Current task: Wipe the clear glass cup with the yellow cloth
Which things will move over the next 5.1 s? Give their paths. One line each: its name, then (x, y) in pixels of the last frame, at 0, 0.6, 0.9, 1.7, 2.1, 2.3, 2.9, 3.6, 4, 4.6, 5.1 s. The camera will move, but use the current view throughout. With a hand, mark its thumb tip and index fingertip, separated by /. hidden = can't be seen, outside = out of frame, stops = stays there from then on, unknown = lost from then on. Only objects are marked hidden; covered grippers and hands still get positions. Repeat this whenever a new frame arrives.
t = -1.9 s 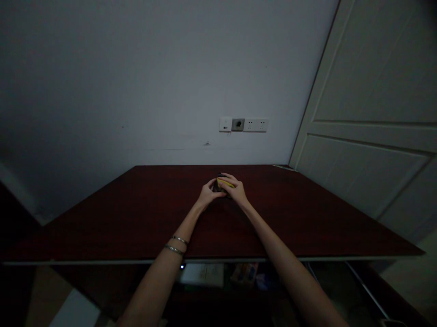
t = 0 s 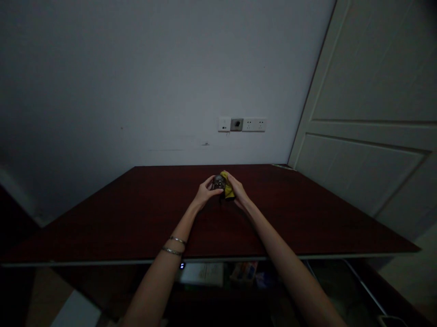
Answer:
left hand: (222, 191)/(217, 176) (221, 189)/(215, 176) (224, 196)/(217, 177) (225, 194)/(218, 178) (225, 195)/(220, 179) (227, 198)/(223, 179) (226, 194)/(223, 182) (225, 192)/(222, 181) (224, 191)/(222, 182) (218, 184)/(220, 190) (220, 199)/(218, 179)
right hand: (228, 176)/(224, 171) (223, 184)/(224, 172) (224, 181)/(221, 177) (223, 182)/(221, 176) (222, 184)/(219, 178) (223, 182)/(221, 178) (222, 183)/(220, 177) (225, 180)/(223, 175) (225, 180)/(223, 175) (216, 199)/(219, 175) (222, 186)/(225, 173)

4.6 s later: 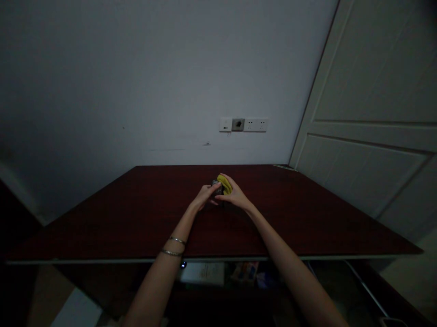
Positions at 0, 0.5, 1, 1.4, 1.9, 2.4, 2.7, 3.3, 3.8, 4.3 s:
left hand: (219, 184)/(222, 190) (221, 199)/(219, 179) (225, 197)/(218, 176) (226, 197)/(220, 180) (227, 196)/(220, 177) (227, 197)/(221, 177) (227, 198)/(220, 178) (228, 199)/(222, 179) stops
right hand: (218, 199)/(221, 174) (223, 186)/(226, 173) (223, 184)/(226, 174) (224, 184)/(224, 174) (228, 180)/(225, 174) (226, 182)/(224, 176) (223, 185)/(221, 179) (223, 186)/(221, 180) (227, 182)/(225, 177) (226, 181)/(224, 176)

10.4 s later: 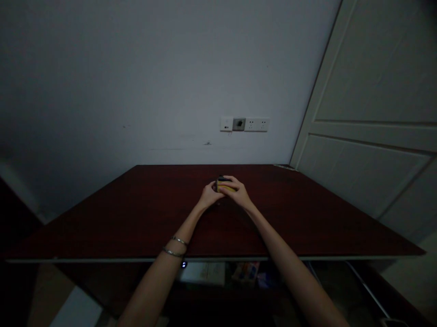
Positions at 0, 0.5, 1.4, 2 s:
left hand: (226, 193)/(223, 184) (228, 195)/(224, 186) (221, 184)/(222, 193) (226, 196)/(222, 180)
right hand: (222, 188)/(220, 184) (224, 184)/(222, 180) (222, 196)/(223, 172) (223, 183)/(225, 172)

